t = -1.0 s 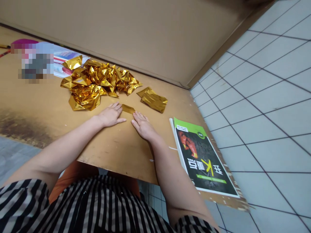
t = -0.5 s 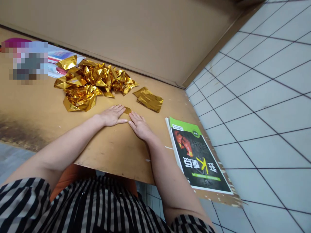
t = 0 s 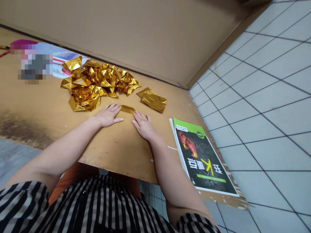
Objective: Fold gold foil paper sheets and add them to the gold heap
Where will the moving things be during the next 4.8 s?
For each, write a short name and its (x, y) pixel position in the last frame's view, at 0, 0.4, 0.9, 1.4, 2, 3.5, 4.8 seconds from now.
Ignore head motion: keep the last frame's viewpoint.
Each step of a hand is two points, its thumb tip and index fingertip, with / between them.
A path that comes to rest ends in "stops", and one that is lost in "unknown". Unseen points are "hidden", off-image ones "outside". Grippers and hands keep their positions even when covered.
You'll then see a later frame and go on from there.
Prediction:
left hand: (122, 119)/(121, 107) (124, 119)/(122, 109) (123, 120)/(122, 108) (129, 120)/(126, 109) (125, 119)/(123, 108) (121, 110)/(120, 111) (122, 102)/(121, 105)
right hand: (131, 120)/(130, 113) (129, 118)/(130, 112) (117, 113)/(121, 106) (127, 119)/(130, 111) (128, 119)/(130, 111) (136, 116)/(132, 116) (141, 109)/(138, 110)

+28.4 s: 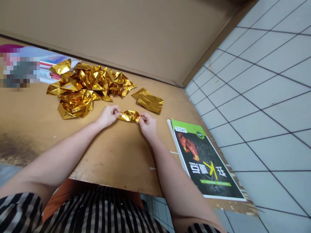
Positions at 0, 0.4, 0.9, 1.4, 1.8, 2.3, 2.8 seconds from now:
gold foil paper sheet: (129, 116) (129, 114) (94, 87) hidden hidden hidden hidden
left hand: (121, 114)/(119, 115) (120, 112)/(116, 111) (100, 91)/(94, 80) (123, 118)/(123, 116) (121, 117)/(121, 116) (122, 117)/(121, 117) (121, 114)/(121, 114)
right hand: (137, 117)/(135, 117) (137, 113)/(137, 112) (139, 113)/(139, 112) (147, 107)/(147, 102) (145, 106)/(143, 107) (148, 108)/(145, 106) (151, 103)/(147, 104)

